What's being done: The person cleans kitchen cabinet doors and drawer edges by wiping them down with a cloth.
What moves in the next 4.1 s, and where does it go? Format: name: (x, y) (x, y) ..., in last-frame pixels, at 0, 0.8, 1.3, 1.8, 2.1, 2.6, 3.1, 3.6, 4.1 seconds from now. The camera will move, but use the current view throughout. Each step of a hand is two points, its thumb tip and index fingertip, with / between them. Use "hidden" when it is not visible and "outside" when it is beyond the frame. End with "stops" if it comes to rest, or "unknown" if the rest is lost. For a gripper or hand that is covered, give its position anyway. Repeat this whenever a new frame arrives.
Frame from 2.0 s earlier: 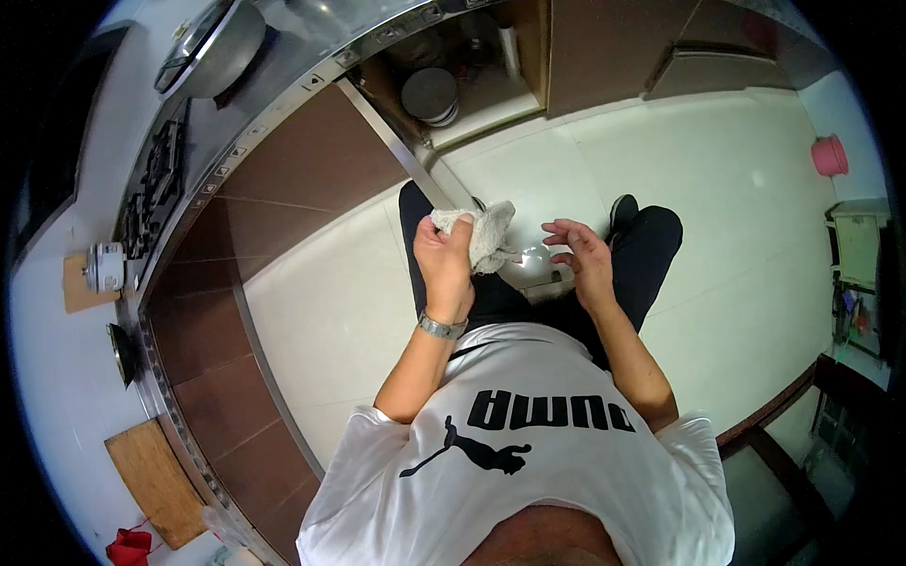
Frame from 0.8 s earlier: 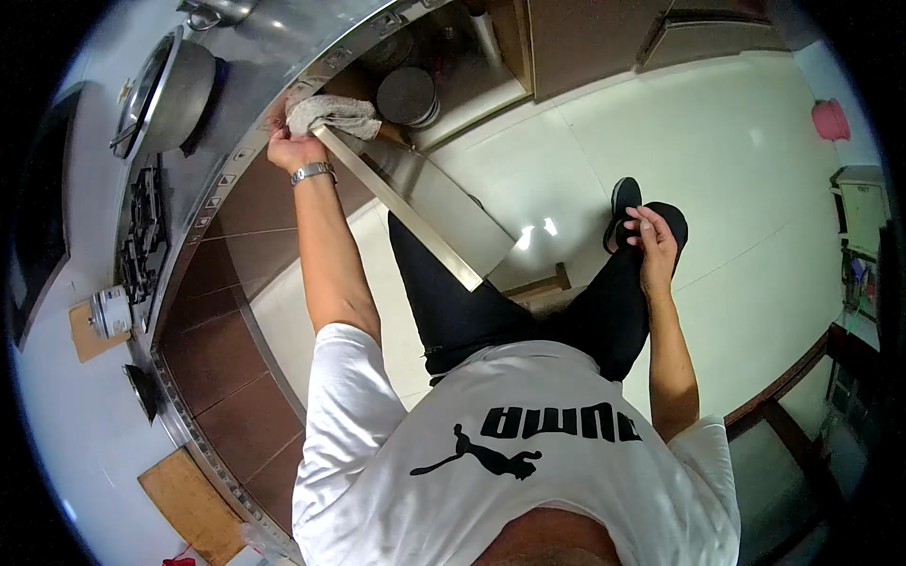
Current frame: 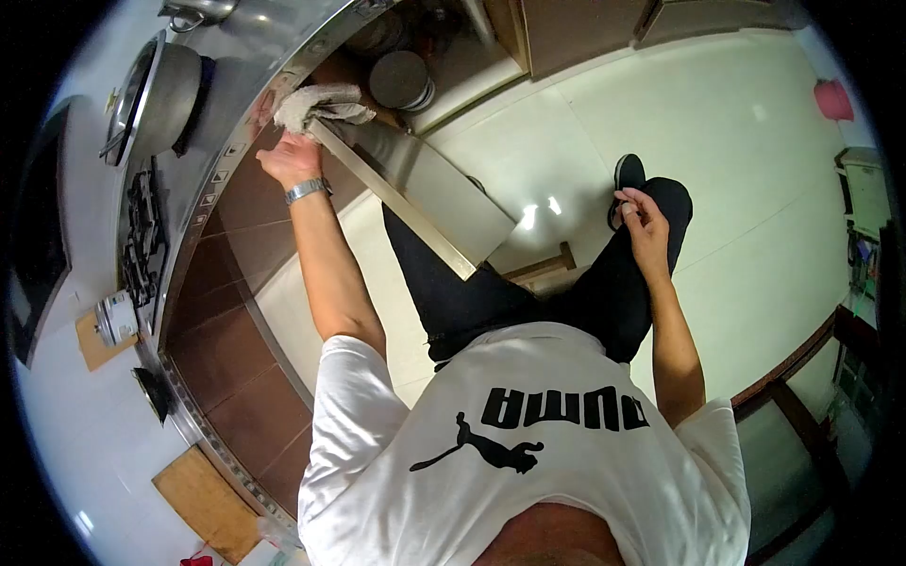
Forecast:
off-white cleaning cloth: (317, 106) (476, 215) (502, 226) (505, 197) (534, 137) (539, 140) (553, 104) (493, 84) (294, 173)
glossy brown cabinet door with metal handle strip: (418, 195) (409, 186) (417, 178) (394, 166) (424, 151) (426, 149) (423, 149) (389, 151) (422, 144)
left hand: (253, 148)/(282, 104) (464, 208)/(466, 188) (498, 213)/(498, 198) (430, 183)/(445, 191) (401, 184)/(393, 179) (375, 129)/(353, 121) (400, 143)/(390, 143) (480, 109)/(456, 100) (294, 190)/(301, 199)
right hand: (626, 207)/(625, 192) (623, 214)/(624, 199) (523, 283)/(537, 197) (543, 200)/(532, 166) (567, 138)/(561, 111) (576, 138)/(564, 113) (561, 88)/(545, 78) (505, 88)/(487, 78) (504, 66)/(497, 74)

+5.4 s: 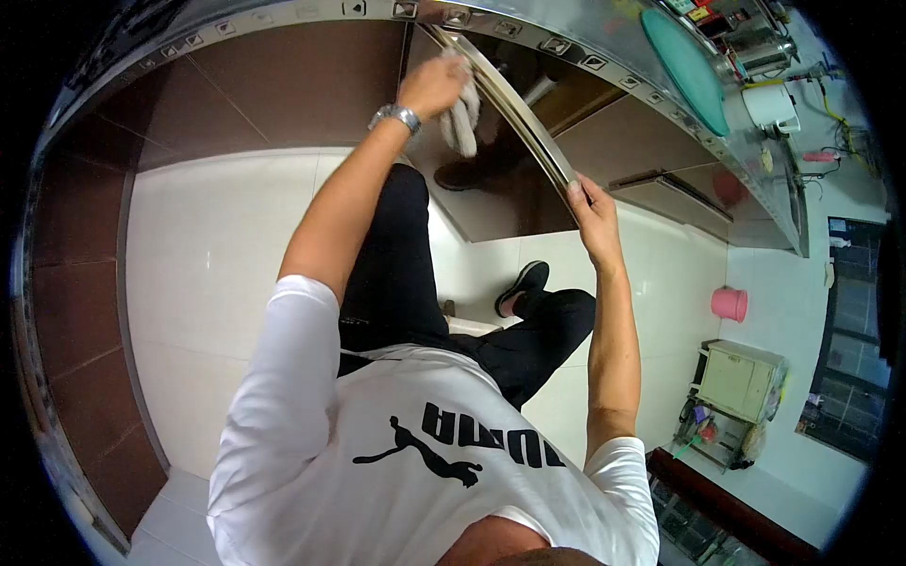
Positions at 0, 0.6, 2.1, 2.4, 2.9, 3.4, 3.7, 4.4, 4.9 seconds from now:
off-white cleaning cloth: (462, 108) (460, 103) (466, 102) (465, 98) (456, 81) (459, 82) (496, 129) (484, 100) (483, 110)
glossy brown cabinet door with metal handle strip: (490, 156) (488, 154) (490, 153) (491, 152) (486, 152) (484, 152) (469, 144) (483, 155) (476, 151)
left hand: (465, 72)/(463, 63) (470, 66)/(464, 78) (480, 69)/(471, 89) (477, 71)/(470, 86) (454, 55)/(460, 66) (467, 61)/(464, 74) (524, 130)/(519, 146) (493, 87)/(489, 103) (504, 101)/(499, 124)
right hand: (571, 185)/(566, 174) (568, 185)/(566, 178) (570, 182)/(567, 176) (570, 181)/(569, 177) (570, 180)/(565, 176) (566, 180)/(564, 174) (568, 181)/(566, 176) (596, 173)/(580, 180) (590, 171)/(586, 193)

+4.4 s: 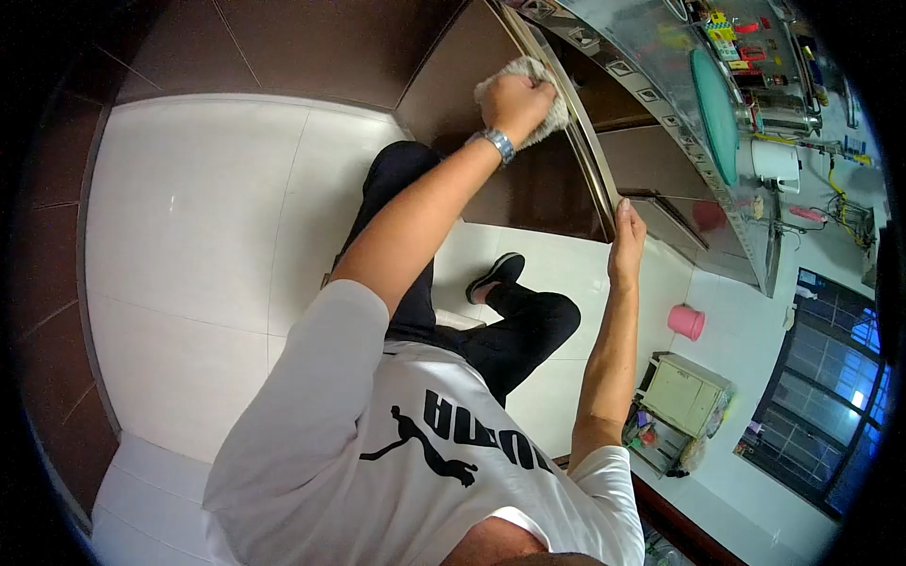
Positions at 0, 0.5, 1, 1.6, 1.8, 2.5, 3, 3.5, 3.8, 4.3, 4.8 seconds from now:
off-white cleaning cloth: (532, 99) (529, 108) (507, 66) (499, 49) (539, 130) (483, 48) (530, 107) (581, 216) (586, 219) (586, 229) (582, 245)
glossy brown cabinet door with metal handle strip: (512, 153) (509, 148) (513, 151) (514, 146) (510, 144) (522, 145) (536, 155) (544, 161) (545, 156) (546, 154) (567, 180)
left hand: (548, 89)/(537, 103) (555, 106)/(542, 127) (537, 65)/(528, 82) (521, 40)/(517, 56) (558, 120)/(551, 131) (480, 0)/(477, 7) (549, 94)/(539, 113) (604, 230)/(588, 240) (602, 233)/(581, 237) (601, 224)/(579, 233) (628, 198)/(597, 169)
right hand: (624, 203)/(603, 202) (623, 202)/(610, 220) (620, 202)/(605, 221) (618, 202)/(605, 219) (614, 204)/(597, 202) (614, 204)/(597, 201) (639, 204)/(611, 192) (670, 221)/(628, 184) (666, 229)/(631, 192) (591, 239)/(605, 221) (612, 254)/(610, 242)

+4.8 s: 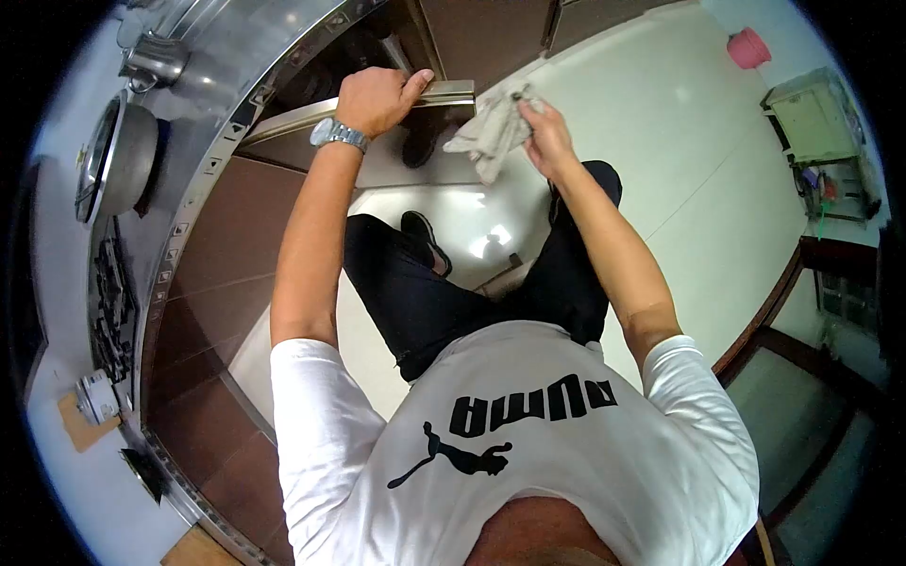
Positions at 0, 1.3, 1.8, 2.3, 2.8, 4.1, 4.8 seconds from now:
off-white cleaning cloth: (493, 132) (479, 79) (483, 136) (480, 155) (469, 164) (473, 142) (447, 66)
glossy brown cabinet door with metal handle strip: (382, 139) (400, 101) (372, 138) (343, 189) (333, 206) (330, 173) (383, 89)
left hand: (428, 74)/(396, 94) outside/(319, 8) outside (343, 0)/outside outside/(309, 14) (328, 5)/(304, 8) outside/(304, 11)
right hand: (521, 103)/(512, 96) (458, 103)/(466, 90) (476, 134)/(472, 139) (476, 153)/(472, 162) (467, 161)/(463, 167) (472, 140)/(469, 145) (445, 68)/(447, 56)

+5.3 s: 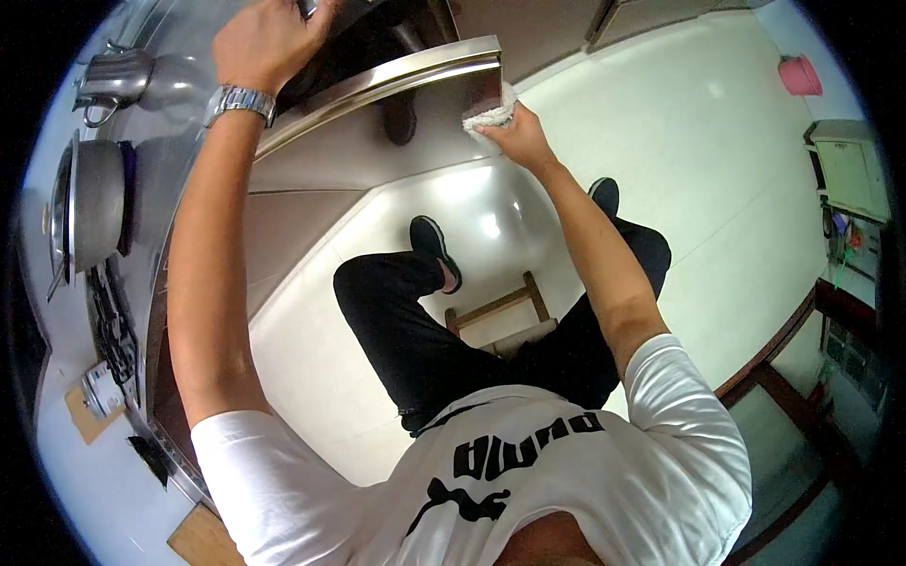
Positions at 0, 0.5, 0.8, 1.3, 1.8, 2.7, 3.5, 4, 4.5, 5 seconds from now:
off-white cleaning cloth: (488, 119) (485, 100) (491, 137) (489, 104) (494, 134) (404, 242) (237, 208) (314, 187) (289, 186) (299, 184)
glossy brown cabinet door with metal handle strip: (385, 130) (386, 133) (397, 130) (387, 140) (367, 158) (331, 265) (317, 255) stops
left hand: outside (338, 1)/(289, 32) outside/(286, 30) outside/(280, 25) (390, 177)/(390, 197) (455, 302)/(435, 299) (364, 292)/(363, 305) (361, 297)/(357, 313) stops
right hand: (478, 123)/(490, 104) (472, 90)/(480, 76) (480, 137)/(489, 125) (482, 92)/(491, 80) (491, 119)/(497, 111) (439, 280)/(412, 249) (273, 218)/(255, 210) (361, 207)/(335, 191) (331, 215)/(303, 192) (351, 202)/(315, 191)

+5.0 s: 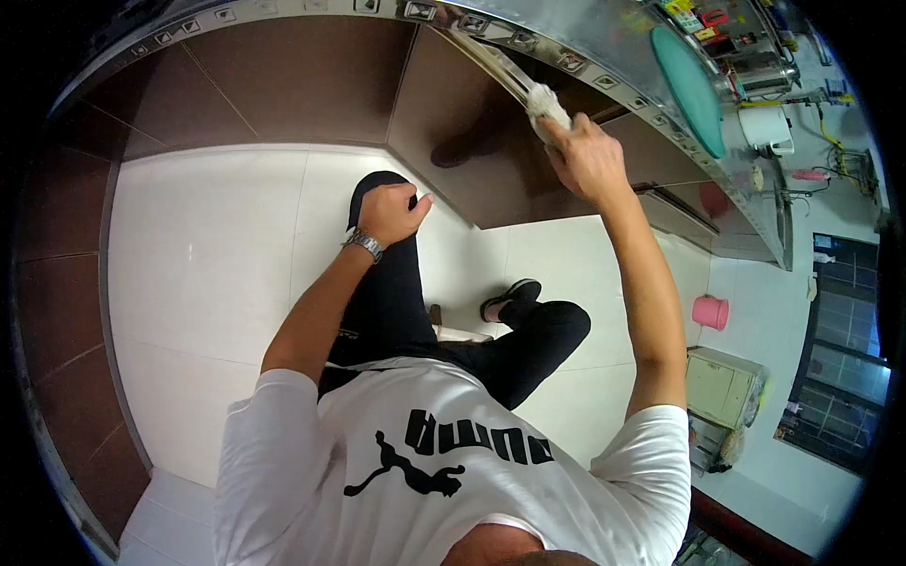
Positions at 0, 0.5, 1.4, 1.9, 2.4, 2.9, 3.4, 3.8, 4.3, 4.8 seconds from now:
off-white cleaning cloth: (546, 110) (580, 179) (539, 160) (475, 131) (489, 112) (467, 101) (426, 75) (511, 187) (456, 103) (550, 237)
glossy brown cabinet door with metal handle strip: (484, 141) (484, 141) (504, 204) (511, 169) (503, 160) (502, 156) (504, 148) (488, 148) (509, 162) (506, 150)
left hand: (430, 199)/(407, 209) (572, 201)/(557, 217) (494, 130)/(494, 148) (494, 98)/(494, 112) (481, 87)/(494, 94) (477, 68)/(467, 88) (429, 63)/(430, 76) (514, 170)/(520, 184) (455, 85)/(462, 100) (529, 206)/(538, 216)
right hand: (558, 150)/(549, 124) (582, 222)/(584, 200) (620, 208)/(587, 204) (611, 202)/(581, 194) (609, 201)/(577, 195) (609, 204)/(579, 197) (608, 200)/(576, 193) (608, 203)/(579, 193) (609, 198)/(580, 190) (617, 194)/(584, 182)

